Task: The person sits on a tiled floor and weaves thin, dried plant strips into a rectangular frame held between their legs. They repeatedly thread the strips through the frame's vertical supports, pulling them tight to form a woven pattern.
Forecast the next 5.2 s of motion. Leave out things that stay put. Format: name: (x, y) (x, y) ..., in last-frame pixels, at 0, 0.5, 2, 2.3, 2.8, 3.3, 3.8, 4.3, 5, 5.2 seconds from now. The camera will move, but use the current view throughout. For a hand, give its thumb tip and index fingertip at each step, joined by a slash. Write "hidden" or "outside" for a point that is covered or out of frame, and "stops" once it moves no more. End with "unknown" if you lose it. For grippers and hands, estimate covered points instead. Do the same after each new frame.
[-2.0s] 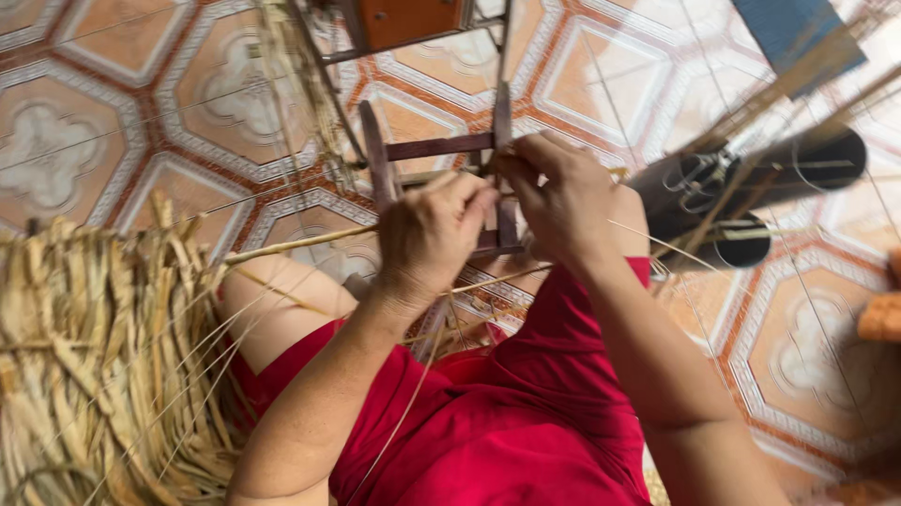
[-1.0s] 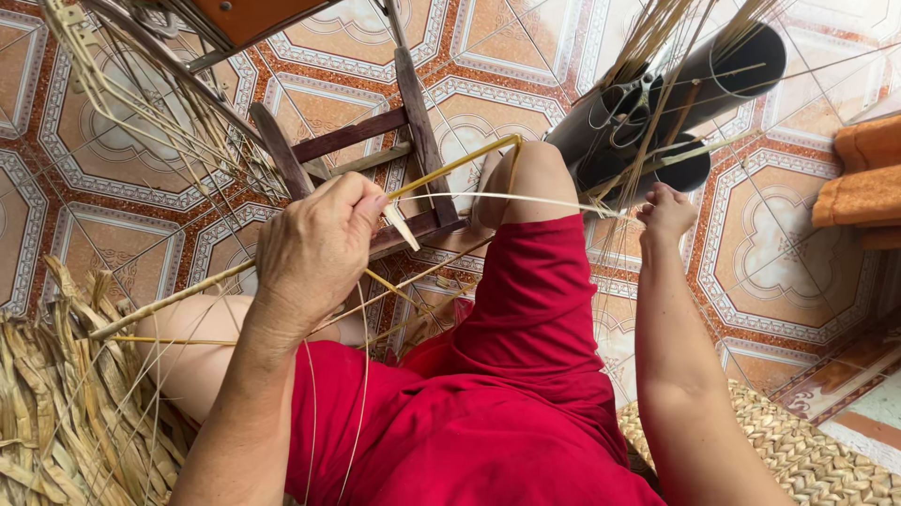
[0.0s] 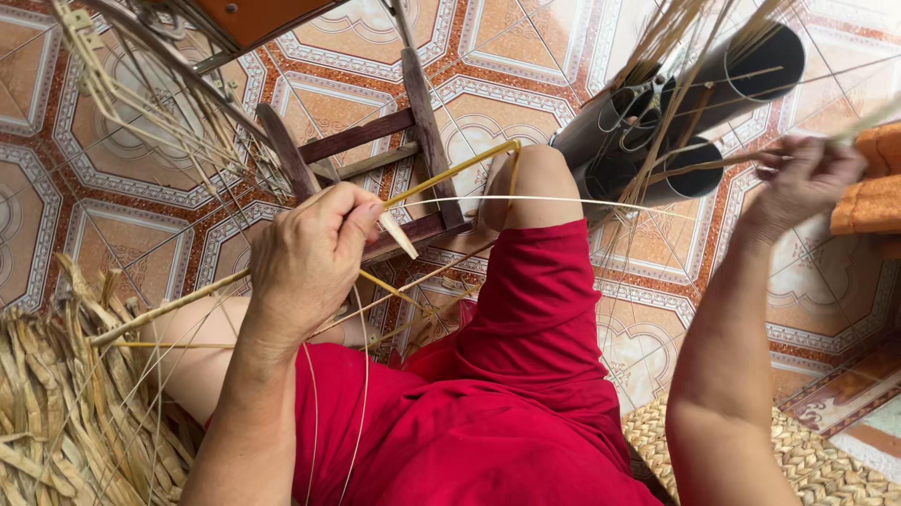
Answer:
rectangular wire weaving frame: (352, 264) (348, 285) (347, 288) (342, 290) (342, 291) (339, 292) (344, 285) (351, 280) (340, 292) (335, 296)
flat dried plant strip: (831, 145) hidden (361, 284) (362, 270) (363, 247) (351, 227) (243, 277) (276, 165) (290, 311) (209, 354)
thin pale cane strand: (521, 198) (493, 200) hidden (444, 199) (497, 207) (534, 216) (545, 206) (556, 196) (510, 195) (526, 188)
left hand: (374, 200)/(371, 211) (351, 202)/(381, 205) (386, 235)/(390, 210) (390, 225)/(385, 207) (383, 215)/(390, 210) (384, 216)/(383, 205) (388, 192)/(385, 194) (390, 183)/(396, 210) (372, 221)/(385, 200) (388, 224)/(387, 208)

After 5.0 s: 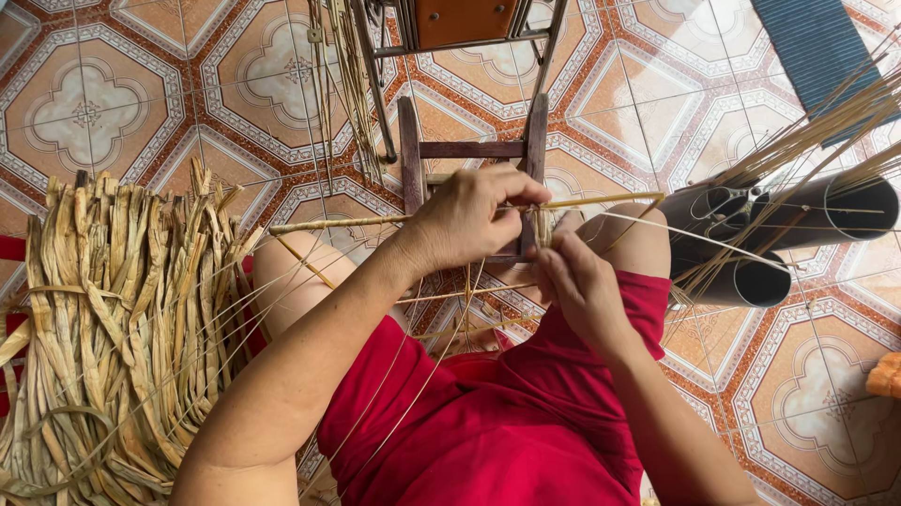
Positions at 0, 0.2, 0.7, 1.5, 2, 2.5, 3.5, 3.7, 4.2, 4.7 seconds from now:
flat dried plant strip: (545, 239) (568, 230) (641, 80) (560, 237) (569, 245) (677, 66) (539, 61) (523, 120) (600, 248) (570, 58)
thin pale cane strand: (662, 228) (686, 225) (627, 190) (510, 376) (489, 389) stops
left hand: (524, 210)/(541, 196) (541, 217)/(544, 203) (541, 197)/(533, 223) (548, 227)/(545, 211) (542, 219)/(546, 198) (553, 246)/(547, 195) (553, 215)/(537, 201) (546, 223)/(541, 204) (551, 221)/(551, 198) (549, 217)/(552, 202)
right hand: (545, 252)/(536, 254) (591, 235)/(565, 242) (655, 202)/(657, 162) (532, 280)/(539, 260) (584, 252)/(565, 272) (734, 111)/(658, 93) (565, 118)/(567, 90) (565, 140)/(558, 136) (606, 232)/(583, 246) (685, 139)/(648, 153)

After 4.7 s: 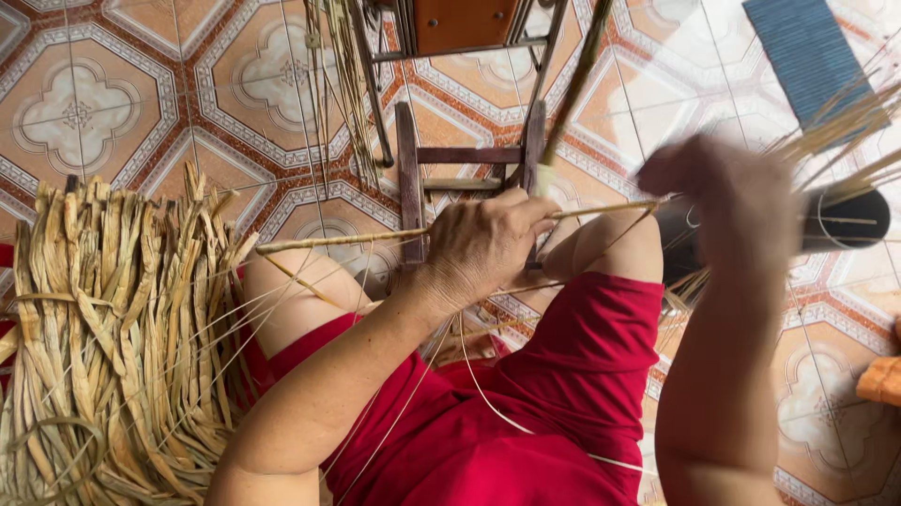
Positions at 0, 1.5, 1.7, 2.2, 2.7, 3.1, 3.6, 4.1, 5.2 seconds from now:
rectangular wire weaving frame: (462, 267) (447, 251) (456, 251) (456, 246) stops
flat dried plant strip: (580, 70) (608, 282) (604, 285) (584, 292) (591, 286) (577, 280) stops
thin pale cane strand: (486, 401) (368, 331) (254, 392) stops
thin pale cane strand: hidden hidden hidden hidden (796, 229) (685, 231) (534, 174) (563, 388) (469, 255)
left hand: (552, 225)/(555, 209) (356, 311)/(356, 278) (554, 214)/(571, 185) (564, 205)/(574, 185) (568, 205)/(583, 170) (644, 253)/(649, 201) (241, 97)/(274, 66) (314, 126)/(357, 121) (333, 122)/(340, 58)
right hand: (691, 149)/(654, 162) (605, 296)/(600, 286) (724, 265)/(715, 256) (751, 229)/(758, 232) (772, 254)/(772, 251) (693, 269)/(700, 255) (735, 267)/(741, 258) (884, 271)/(874, 259) (532, 315)/(521, 308)

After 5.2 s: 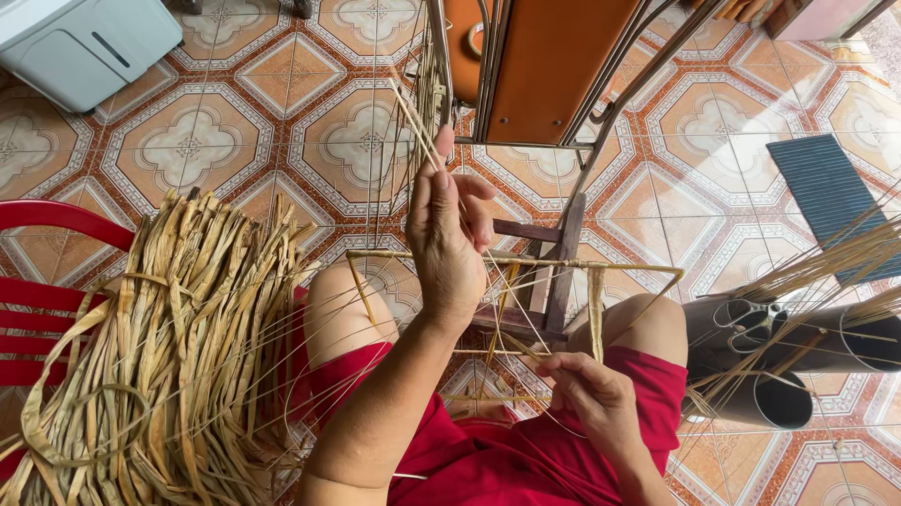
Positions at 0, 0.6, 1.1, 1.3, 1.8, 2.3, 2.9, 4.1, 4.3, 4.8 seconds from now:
flat dried plant strip: (597, 323) (597, 323) (597, 323) (597, 323) (597, 323) (602, 343) (652, 345) (653, 248) (605, 300) (700, 275)
thin pale cane strand: (514, 302) (495, 298) (469, 374) (617, 310) (585, 416) (585, 419) (585, 409) (594, 423) (589, 431) (619, 424)
left hand: (437, 174)/(451, 129) (221, 174)/(227, 153) (281, 305)/(259, 286) (559, 319)/(565, 291) (601, 273)/(604, 248) (598, 264)/(600, 255) (600, 265)/(602, 259) (607, 264)/(592, 262) (609, 267)/(593, 266) (608, 276)/(629, 258)
right hand: (556, 374)/(548, 366) (679, 351)/(675, 345) (678, 321)/(674, 312) (622, 305)/(618, 293) (624, 287)/(631, 282) (629, 274)/(641, 269) (636, 300)/(623, 308) (756, 302)/(733, 282) (609, 310)/(625, 286) (724, 276)/(674, 266)

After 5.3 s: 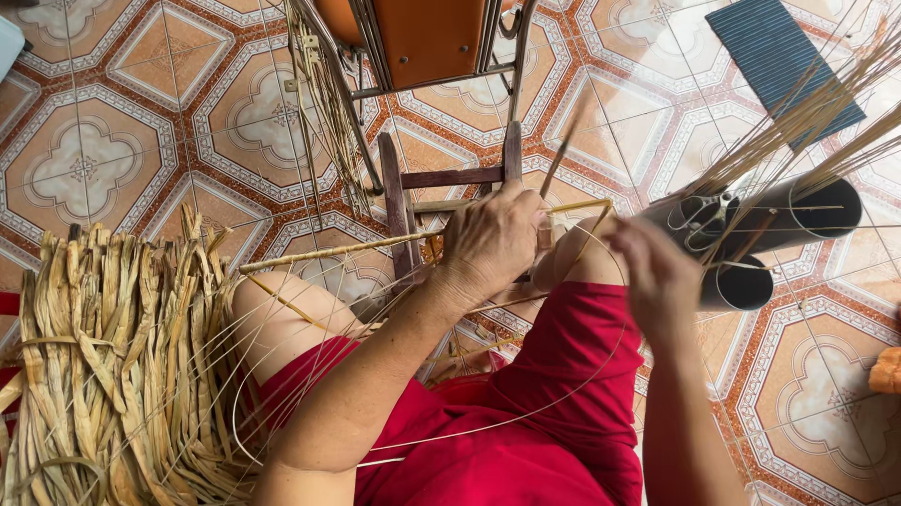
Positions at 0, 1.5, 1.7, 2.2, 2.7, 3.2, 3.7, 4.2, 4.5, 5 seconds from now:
rectangular wire weaving frame: (436, 277) (439, 279) (437, 273) (436, 275) (432, 279) (429, 275) (437, 261) (427, 260) (428, 254) (432, 245)
flat dried plant strip: (566, 141) (622, 167) (580, 240) (620, 141) (567, 235) (563, 236) (543, 255) (552, 265) (549, 248) (541, 257)
thin pale cane strand: (570, 394) (571, 396) (582, 389) (587, 389) (566, 388) (471, 395) (510, 367) (532, 348) (533, 337) (530, 349)
thin pale cane strand: hidden hidden hidden hidden hidden hidden hidden hidden (812, 130) (828, 170)
left hand: (541, 213)/(533, 212) (551, 222)/(567, 211) (552, 218)/(562, 198) (543, 224)/(569, 200) (508, 262)/(524, 224) (434, 302)/(464, 263) (573, 220)/(579, 184) (567, 199)/(551, 207) (570, 194)/(559, 196) (582, 196)/(583, 166)
right hand: (627, 232)/(614, 227) (611, 239)/(599, 225) (586, 249)/(577, 246) (717, 168)/(672, 168) (573, 237)/(563, 252) (574, 244)/(561, 257) (552, 277)/(542, 279) (810, 148)/(816, 132) (790, 142)/(790, 142) (840, 159)/(842, 164)

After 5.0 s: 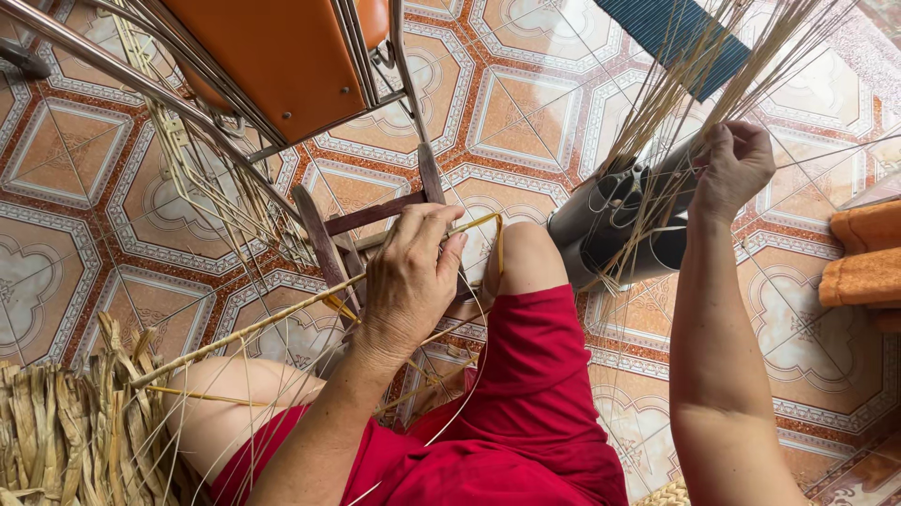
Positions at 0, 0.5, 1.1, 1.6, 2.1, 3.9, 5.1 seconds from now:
rectangular wire weaving frame: (348, 312) (360, 331) stops
flat dried plant strip: (462, 292) (451, 283) (438, 271) (438, 271) (438, 271) (438, 271) (472, 264)
thin pale cane strand: (711, 134) (605, 170) (530, 174) outside (526, 451) (286, 400) (509, 428)
left hand: (463, 240)/(456, 211) (530, 211)/(532, 181) (264, 126)/(325, 122) (70, 360)/(99, 351) (412, 339)/(435, 335) outside (458, 236)/(454, 235)
right hand: (718, 121)/(721, 126) (629, 162)/(635, 161) (625, 218)/(626, 218) (647, 260)/(646, 253) (430, 221)/(434, 176) (539, 289)/(524, 277) (485, 241)/(495, 228)

